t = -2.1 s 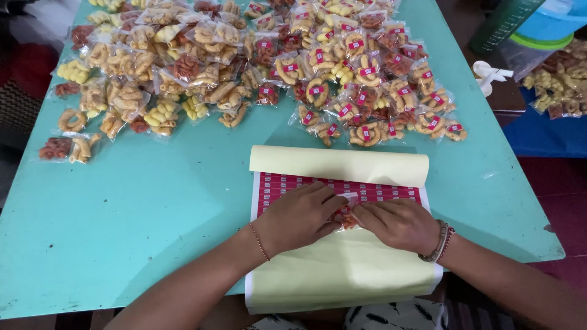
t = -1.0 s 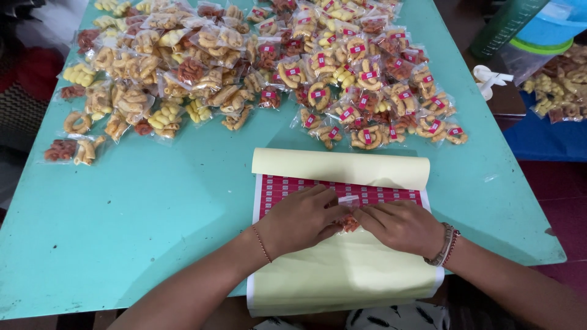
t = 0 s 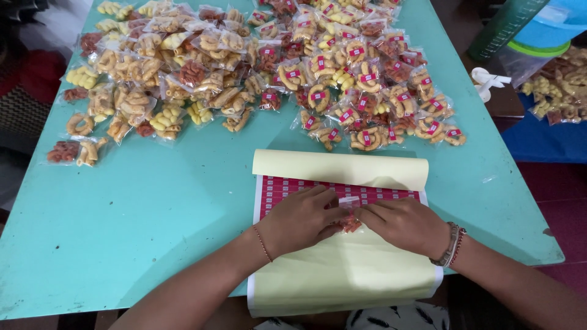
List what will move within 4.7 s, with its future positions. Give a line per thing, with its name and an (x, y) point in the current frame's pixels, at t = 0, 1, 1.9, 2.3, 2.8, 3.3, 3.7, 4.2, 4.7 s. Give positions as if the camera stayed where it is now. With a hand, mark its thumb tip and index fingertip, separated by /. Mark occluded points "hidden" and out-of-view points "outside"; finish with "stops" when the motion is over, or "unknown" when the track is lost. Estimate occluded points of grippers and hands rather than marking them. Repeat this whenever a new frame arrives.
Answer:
clear packet of red snacks: (349, 218) (350, 218) (349, 218) (347, 218) (346, 216) (338, 204) (333, 200) (334, 198) (344, 204)
clear packet of tan stick snacks: (232, 102) (232, 102) (232, 102) (232, 102) (232, 102) (232, 102) (224, 92) (216, 88) (211, 91)
left hand: (340, 226)/(343, 215) (341, 228)/(340, 214) (337, 226)/(333, 220) (334, 222)/(332, 219) (335, 222)/(324, 219) (209, 118)/(205, 102) (216, 111)/(213, 102) (205, 104)/(205, 97) (198, 103)/(196, 94)
right hand: (365, 221)/(361, 215) (364, 236)/(365, 223) (363, 234)/(359, 222) (360, 234)/(358, 224) (359, 235)/(362, 221) (353, 223)/(344, 206) (349, 225)/(339, 202) (349, 225)/(338, 198) (351, 224)/(352, 208)

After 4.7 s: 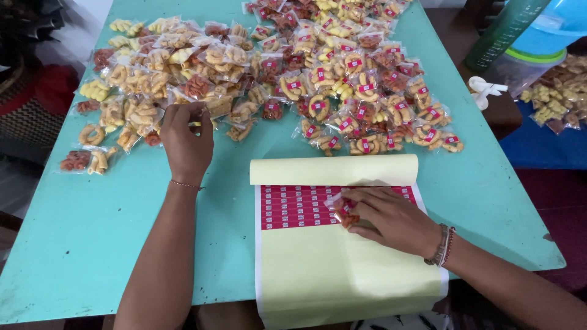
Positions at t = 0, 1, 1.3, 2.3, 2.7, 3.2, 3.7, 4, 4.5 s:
clear packet of red snacks: (344, 210) (385, 116) (379, 65) stops
clear packet of tan stick snacks: (216, 104) (295, 185) (313, 210) (312, 211) (315, 216) stops
left hand: (203, 114)/(201, 106) (297, 177)/(305, 160) (316, 207)/(320, 193) (314, 204)/(313, 197) (318, 208)/(319, 201) (313, 211)/(314, 201) stops
right hand: (350, 230)/(352, 214) (377, 133)/(379, 105) (369, 77)/(377, 56) (349, 229)/(346, 218) (351, 224)/(342, 217) (351, 223)/(342, 218) (351, 219)/(344, 216) (354, 216)/(344, 213) (351, 223)/(345, 224)

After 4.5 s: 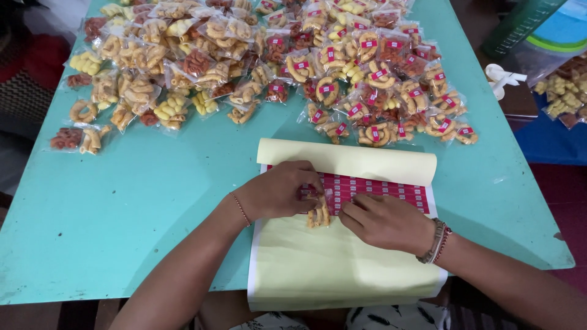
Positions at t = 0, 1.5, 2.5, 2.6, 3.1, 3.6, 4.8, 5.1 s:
clear packet of tan stick snacks: (318, 211) (328, 208) (342, 210) stops
left hand: (315, 203)/(320, 194) (324, 221)/(328, 191) (335, 222)/(336, 198) (337, 222)/(336, 200) (335, 222)/(338, 206) (335, 220)/(337, 207) stops
right hand: (355, 215)/(349, 216) (357, 196)/(358, 191) (355, 216)/(352, 208) (355, 217)/(352, 210) (353, 215)/(352, 211) (356, 214)/(351, 210) (356, 229)/(353, 213) (357, 227)/(355, 214)

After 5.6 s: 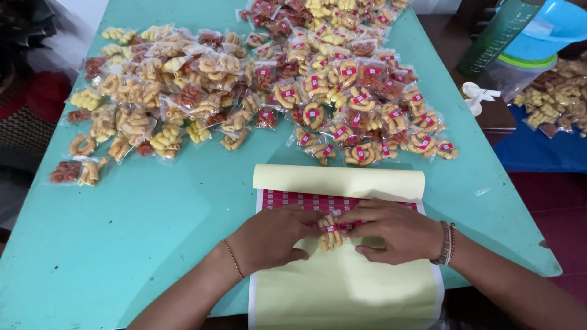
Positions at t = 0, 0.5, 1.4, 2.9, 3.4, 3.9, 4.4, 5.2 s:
clear packet of tan stick snacks: (330, 232) (332, 233) (343, 46) (346, 75) stops
clear packet of tan curled snacks: (236, 121) (236, 121) (229, 120) (303, 214) stops
left hand: (305, 254)/(322, 235) (309, 257)/(323, 237) (225, 129)/(230, 129) (296, 213)/(299, 201) (289, 230)/(292, 204) stops
right hand: (357, 246)/(346, 238) (341, 251)/(329, 223) (342, 59)/(346, 39) (334, 230)/(330, 228) (333, 231)/(329, 232) (333, 230)/(330, 232) (334, 230)/(331, 232) (329, 234)/(331, 233)

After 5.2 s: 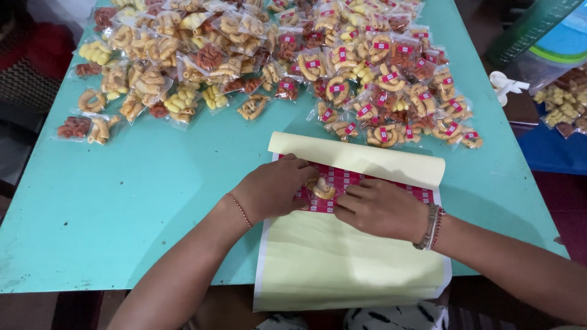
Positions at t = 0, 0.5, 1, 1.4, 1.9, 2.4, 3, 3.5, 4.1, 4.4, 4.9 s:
clear packet of tan curled snacks: (322, 189) (324, 188) (346, 202) (351, 207) stops
left hand: (305, 204)/(313, 179) (319, 208)/(320, 180) (332, 217)/(341, 190) (338, 220)/(347, 194) (340, 223)/(347, 197) (337, 222)/(349, 201) (337, 221)/(345, 208) (335, 222)/(345, 210) stops
right hand: (345, 212)/(347, 211) (354, 202)/(353, 200) (369, 200)/(363, 200) (365, 207)/(356, 203) (363, 211)/(361, 207) (363, 213)/(362, 209) (366, 207)/(359, 205) (370, 220)/(364, 213) (365, 226)/(370, 214) (363, 224)/(364, 212) (360, 223)/(362, 207)

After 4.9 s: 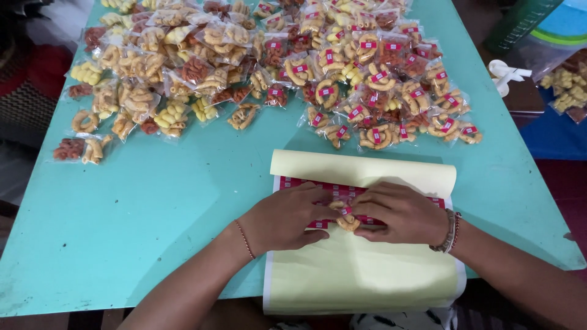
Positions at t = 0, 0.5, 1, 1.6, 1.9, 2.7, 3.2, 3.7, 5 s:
clear packet of tan curled snacks: (346, 215) (344, 214) (344, 213) (342, 212) (359, 172) hidden hidden hidden hidden
clear packet of yellow snacks: (171, 115) (171, 115) (171, 115) (171, 115) (170, 109) (259, 134) (337, 203) (354, 189) (356, 187)
yellow backing sheet with red stickers: (363, 237) (363, 237) (363, 237) (363, 237) (363, 237) (363, 237) (374, 226) (370, 222) (370, 222)
left hand: (326, 233)/(339, 218) (323, 237)/(336, 219) (323, 238)/(335, 221) (167, 118)/(151, 107) (171, 122)/(167, 117) (234, 144)/(244, 133) (319, 207)/(320, 203) (327, 211)/(331, 200) (328, 209)/(327, 200)
right hand: (354, 229)/(355, 213) (352, 232)/(347, 212) (350, 230)/(348, 215) (346, 229)/(341, 212) (361, 195)/(359, 171) (365, 122)/(367, 95) (356, 227)/(351, 205) (356, 204)/(354, 176) (355, 202)/(353, 180)

